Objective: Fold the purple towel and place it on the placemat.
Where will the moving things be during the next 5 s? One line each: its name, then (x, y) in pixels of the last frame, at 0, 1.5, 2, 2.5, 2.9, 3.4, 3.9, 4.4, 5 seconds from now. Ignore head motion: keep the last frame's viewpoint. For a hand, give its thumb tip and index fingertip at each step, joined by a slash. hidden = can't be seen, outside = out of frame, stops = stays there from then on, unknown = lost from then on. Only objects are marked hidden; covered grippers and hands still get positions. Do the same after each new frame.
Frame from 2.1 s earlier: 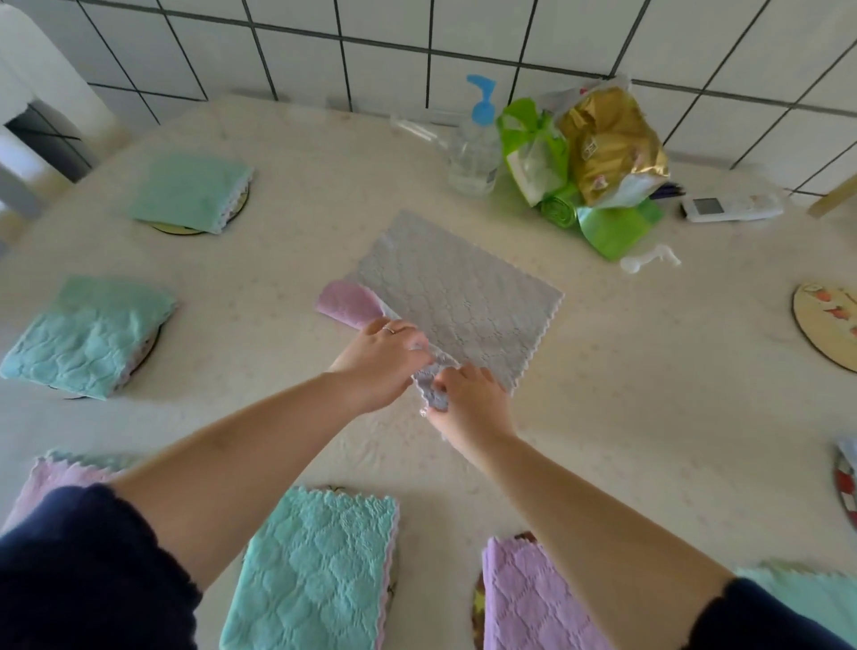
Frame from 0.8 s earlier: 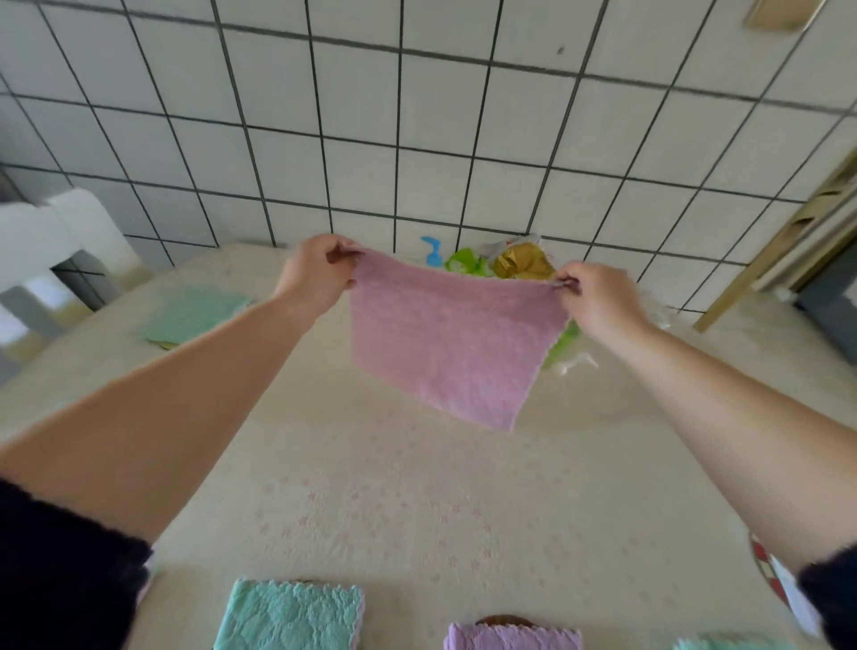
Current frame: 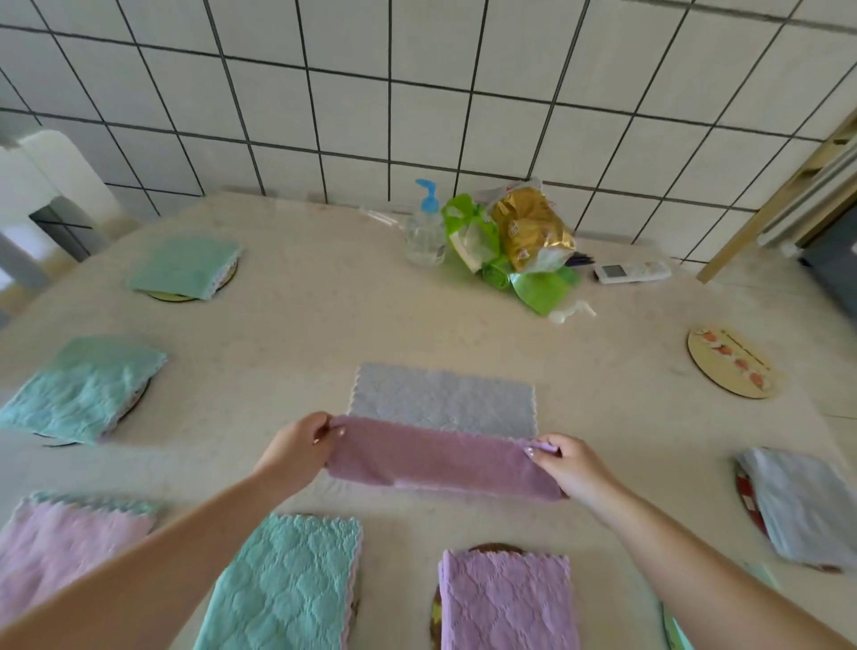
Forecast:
purple towel with gray back: (442, 432) (443, 411) (444, 413) (441, 411) (442, 414) (444, 412) (446, 413) (447, 414) (456, 359)
left hand: (337, 432)/(337, 444) (417, 402)/(422, 376) (426, 415)/(411, 383) (437, 450)/(439, 439) (442, 450)/(443, 456) (402, 420)/(405, 423) (397, 402)/(404, 399) (403, 438)/(408, 441) (424, 362)/(409, 333)
right hand: (528, 452)/(532, 462) (461, 407)/(461, 379) (466, 421)/(481, 396) (468, 379)/(458, 372) (451, 379)/(456, 375) (474, 381)/(481, 379) (477, 406)/(492, 403) (496, 458)/(476, 443) (499, 368)/(497, 372)

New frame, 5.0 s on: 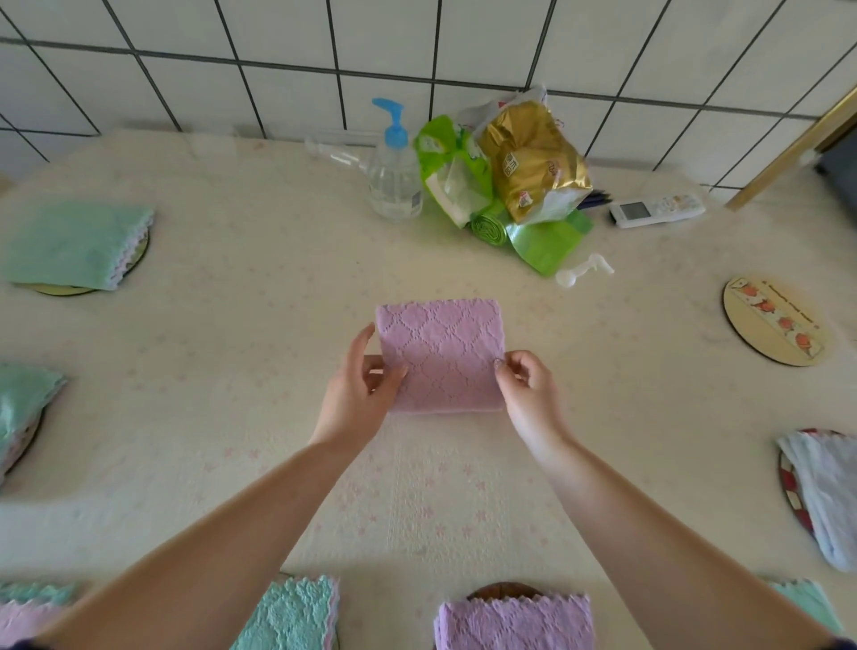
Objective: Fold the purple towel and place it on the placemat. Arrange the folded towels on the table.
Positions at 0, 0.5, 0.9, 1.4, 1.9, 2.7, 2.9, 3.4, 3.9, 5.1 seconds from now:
purple towel with gray back: (442, 355) (442, 360) (441, 357) (440, 360) (441, 358) (597, 416) (701, 422) (794, 350) (780, 318) (792, 320)
left hand: (401, 364)/(379, 324) (404, 351)/(359, 305) (392, 342)/(384, 309) (430, 366)/(422, 322) (398, 376)/(393, 344) (555, 420)/(561, 395) (654, 418)/(661, 397) (749, 347)/(757, 324) (739, 317)/(744, 293) (832, 477)/(806, 444)
right hand: (498, 361)/(495, 368) (489, 357)/(488, 361) (489, 345)/(492, 324) (446, 364)/(457, 324) (486, 382)/(495, 347) (641, 413)/(659, 398) (751, 423)/(761, 423) outside/(834, 331) (842, 332)/(816, 300) outside

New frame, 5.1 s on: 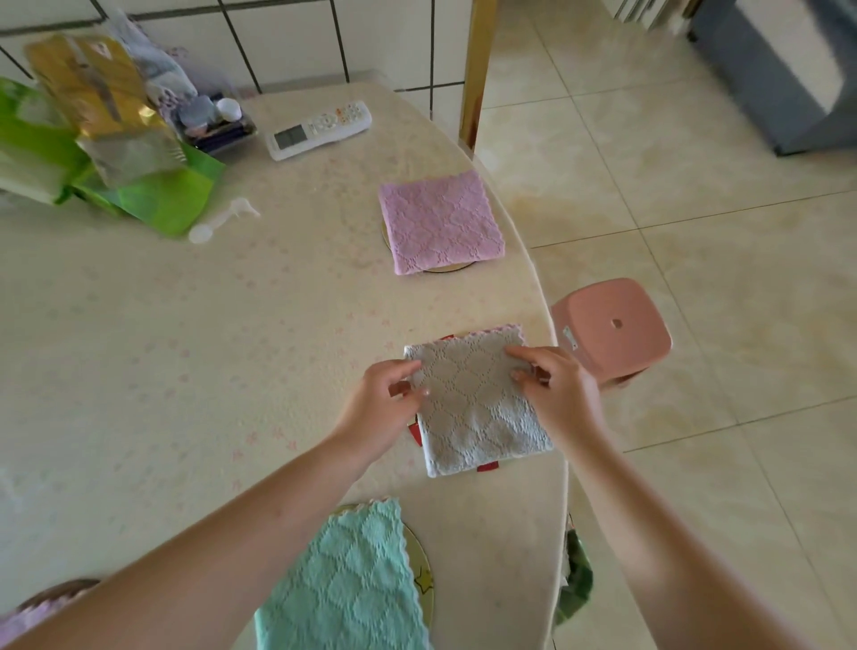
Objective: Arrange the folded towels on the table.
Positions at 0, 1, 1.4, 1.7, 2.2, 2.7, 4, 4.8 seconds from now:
green folded towel: (345, 586) (345, 586) (351, 585) (359, 585) (384, 559) stops
purple folded towel: (34, 619) (34, 619) (34, 619) (34, 619) (34, 619) outside outside outside
left hand: (431, 388)/(426, 357) (288, 545)/(294, 516) (269, 631)/(282, 595) (278, 633)/(288, 584) outside outside outside outside
right hand: (518, 375)/(507, 347) (440, 538)/(432, 507) (387, 603)/(395, 575) (399, 612)/(407, 590) outside outside outside/(113, 595) outside/(3, 639)

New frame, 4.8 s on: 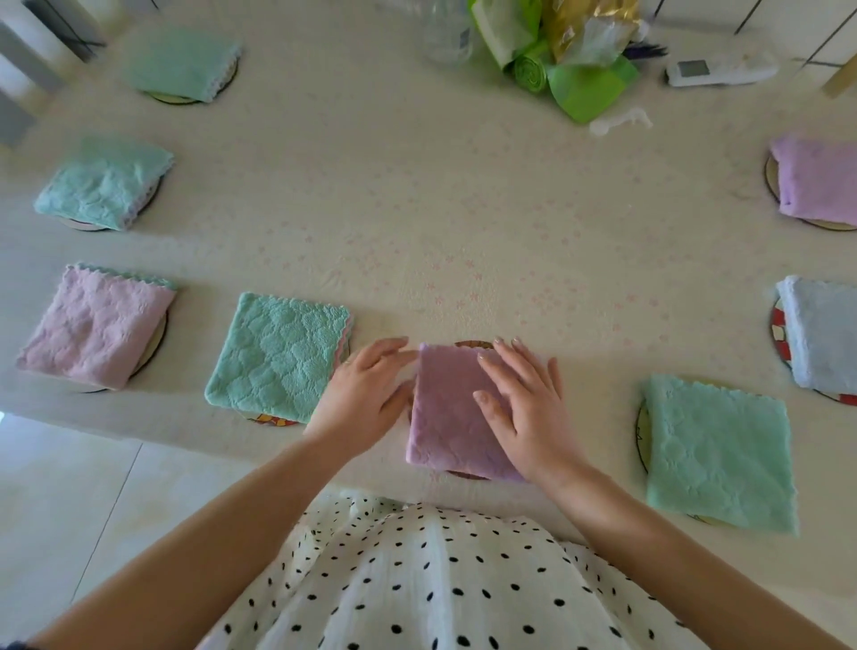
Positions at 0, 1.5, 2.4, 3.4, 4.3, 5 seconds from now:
purple folded towel: (466, 411) (528, 413) (528, 413) (528, 413) (528, 413) hidden
pink folded towel with green edge: (98, 326) (98, 326) (142, 332) (161, 340) (188, 363) (188, 363)
green folded towel: (106, 182) (106, 182) (106, 182) (106, 182) (121, 190) (130, 197)
left hand: (408, 381)/(414, 351) (182, 372)/(179, 347) (42, 356)/(50, 332) (66, 282)/(65, 275) (58, 166)/(71, 158) (74, 154)/(87, 142)
right hand: (478, 386)/(478, 353) (278, 372)/(285, 364) (119, 368)/(146, 350) (160, 280)/(169, 281) (134, 190)/(148, 164) (138, 177)/(148, 153)

